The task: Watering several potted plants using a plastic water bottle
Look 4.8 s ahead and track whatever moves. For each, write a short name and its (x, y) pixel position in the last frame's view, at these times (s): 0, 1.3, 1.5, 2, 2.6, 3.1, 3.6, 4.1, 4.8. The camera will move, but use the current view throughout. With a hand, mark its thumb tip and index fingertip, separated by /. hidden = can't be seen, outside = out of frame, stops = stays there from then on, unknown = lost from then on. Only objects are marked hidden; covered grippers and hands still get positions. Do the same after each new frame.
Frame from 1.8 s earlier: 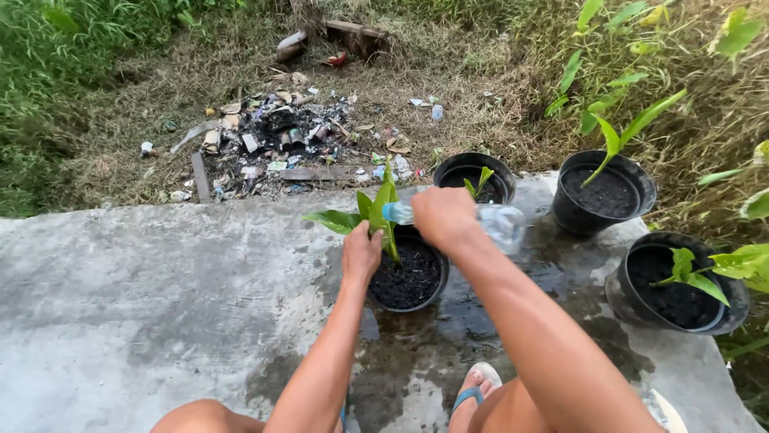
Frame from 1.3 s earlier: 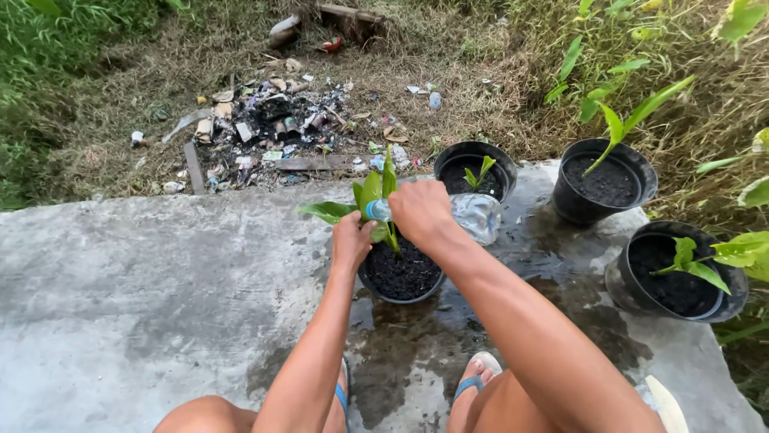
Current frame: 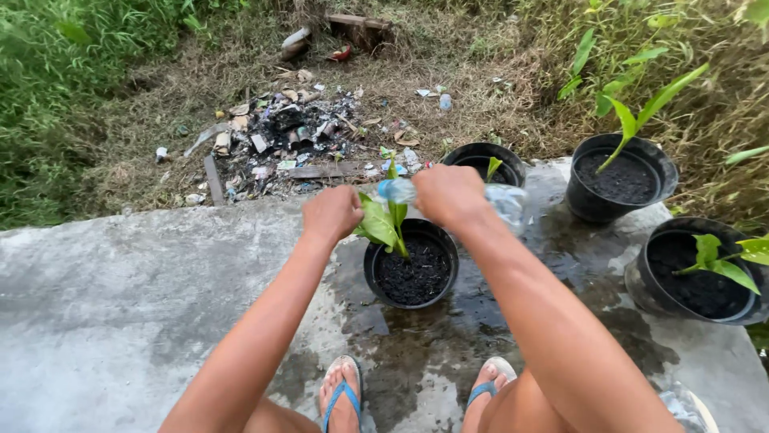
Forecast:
clear plastic water bottle with blue cap: (459, 200) (444, 217) (457, 215) (464, 195) (430, 196) (437, 202) (436, 207) (448, 212) (418, 212)
left hand: (357, 213)/(360, 213) (334, 228)/(336, 229) (347, 223)/(347, 221) (371, 205)/(362, 186) (370, 200)/(370, 202) (367, 205)/(368, 206) (366, 221)/(373, 220) (359, 232)/(364, 230) (329, 220)/(331, 206)
right hand: (422, 199)/(429, 195) (407, 213)/(412, 209) (413, 217)/(425, 209) (419, 195)/(428, 184) (390, 190)/(402, 193) (396, 197)/(410, 197) (393, 205)/(407, 200) (404, 215)/(417, 204) (372, 212)/(389, 210)

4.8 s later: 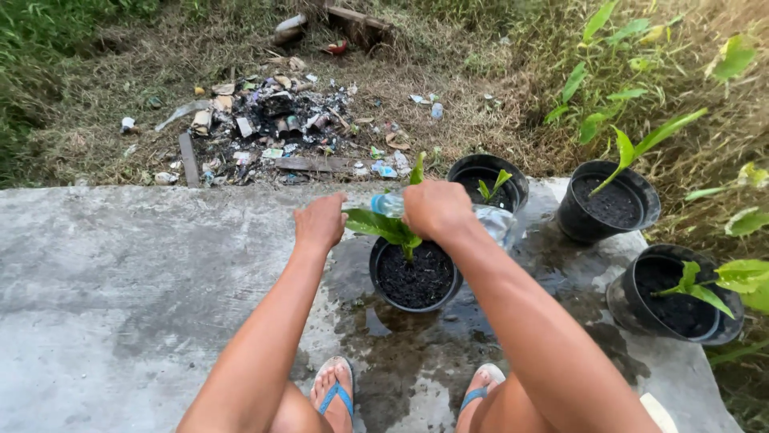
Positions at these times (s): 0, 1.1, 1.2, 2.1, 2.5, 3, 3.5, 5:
clear plastic water bottle with blue cap: (452, 216) (462, 216) (468, 215) (432, 203) (435, 209) (445, 214) (441, 219) (445, 214)
left hand: (344, 216)/(346, 201) (338, 219)/(349, 201) (338, 216)/(348, 199) (339, 216)/(340, 202) (354, 216)/(340, 211) (351, 228)/(363, 225) (345, 230)/(360, 241) (369, 209)/(358, 218)
right hand: (406, 212)/(419, 212) (414, 209)/(428, 204) (420, 209)/(437, 203) (403, 208)/(394, 191) (398, 207)/(399, 183) (404, 217)/(400, 206) (404, 227)/(400, 217) (412, 214)/(405, 201)

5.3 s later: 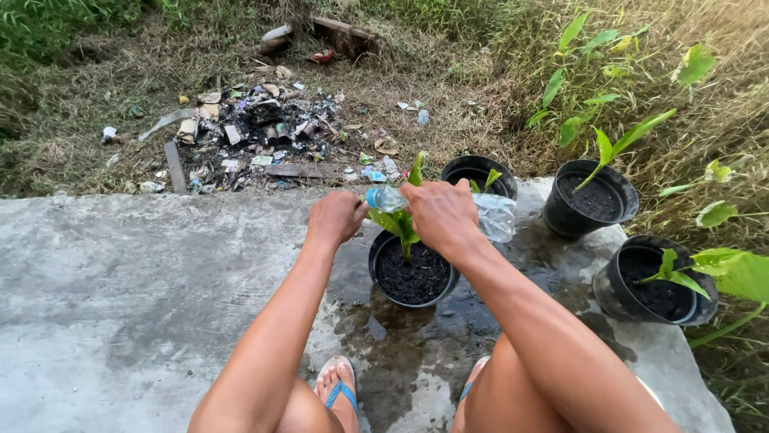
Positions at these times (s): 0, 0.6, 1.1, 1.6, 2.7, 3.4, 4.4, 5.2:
clear plastic water bottle with blue cap: (445, 208) (442, 213) (457, 221) (483, 203) (465, 212) (513, 213) (529, 160) (524, 177)
left hand: (366, 206)/(358, 215) (365, 206)/(360, 221) (364, 205)/(356, 221) (382, 195)/(371, 180) (369, 224)/(373, 218) (386, 205)/(384, 194) (452, 250)/(441, 224) (448, 246)/(442, 221)
right hand: (413, 209)/(410, 201) (409, 214)/(409, 209) (429, 222)/(426, 221) (445, 198)/(443, 179) (431, 211)/(429, 207) (475, 205)/(474, 192) (476, 174)/(480, 184) (478, 187)/(483, 200)

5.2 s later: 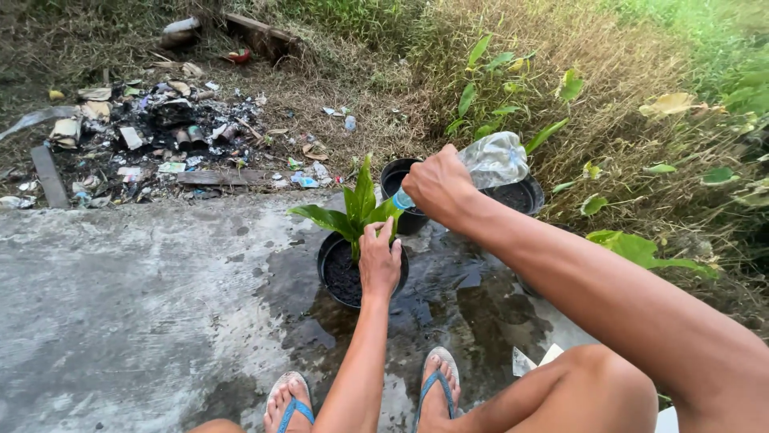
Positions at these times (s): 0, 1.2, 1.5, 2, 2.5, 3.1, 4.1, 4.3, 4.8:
clear plastic water bottle with blue cap: (466, 172) (438, 185) (441, 201) (454, 249) (417, 263) (540, 308) (666, 413) (672, 412) (701, 409)
black pot with a broad-leafed plant: (361, 265) (361, 265) (361, 265) (363, 261) (360, 265) (479, 282) (615, 354) (624, 355) (644, 359)
left hand: (397, 243)/(390, 219) (352, 195)/(350, 190) (347, 194)/(345, 193) (318, 252)/(317, 258) (316, 264)/(315, 265) (439, 260)/(440, 265) (592, 309)/(585, 315) (599, 317)/(591, 321) (609, 330)/(600, 337)
right hand: (426, 183)/(431, 196) (399, 186)/(396, 196) (404, 206)/(405, 198) (431, 242)/(438, 241) (402, 253)/(404, 252) (524, 291)/(527, 292) (667, 390)/(681, 409) (673, 390)/(685, 407) (696, 399)/(698, 400)

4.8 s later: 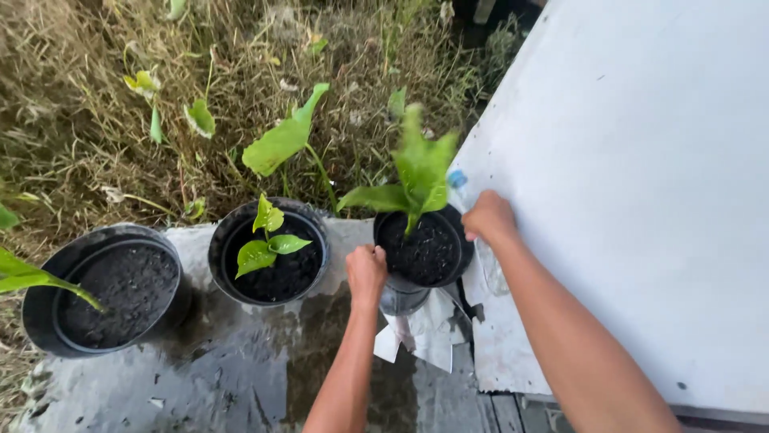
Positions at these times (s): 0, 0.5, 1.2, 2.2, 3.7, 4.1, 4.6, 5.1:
clear plastic water bottle with blue cap: (482, 232) (458, 252) (476, 150) (501, 109) (504, 171) (514, 175) (476, 170) (456, 128)
left hand: (377, 249)/(380, 258) (370, 248)/(355, 246) (355, 180)/(351, 171) (343, 205)/(353, 190) (357, 211)/(352, 174) (364, 211)/(341, 164) (372, 208)/(370, 198) (376, 205)/(371, 172)
right hand: (472, 230)/(472, 226) (434, 265)/(452, 271) (425, 176)/(436, 169) (449, 113)/(454, 125) (453, 172)/(458, 186) (462, 191)/(473, 186) (419, 197)/(433, 181) (412, 174)/(402, 159)

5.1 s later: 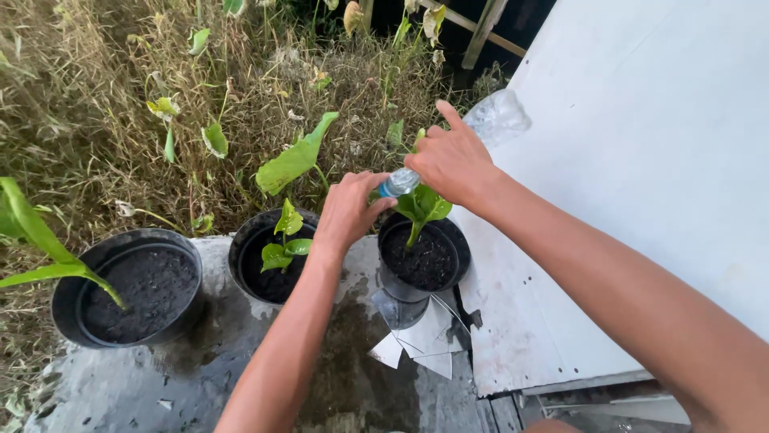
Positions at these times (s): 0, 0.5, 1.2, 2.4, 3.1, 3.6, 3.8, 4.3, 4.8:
clear plastic water bottle with blue cap: (463, 141) (438, 101) (444, 118) (437, 97) (434, 95) (480, 91) (490, 115) (464, 102) (462, 103)
left hand: (395, 204)/(391, 177) (393, 182)/(380, 164) (375, 201)/(375, 191) (368, 200)/(366, 191) (373, 196)/(372, 187) (399, 189)/(392, 173) (419, 191)/(410, 187) (448, 168)/(435, 147) (446, 152)/(436, 147)
right hand: (426, 179)/(417, 167) (383, 147)/(413, 135) (411, 155)/(411, 151) (408, 108)/(407, 137) (410, 108)/(415, 124) (441, 110)/(457, 114) (465, 117)/(471, 123) (436, 130)/(438, 116) (435, 135)/(439, 140)

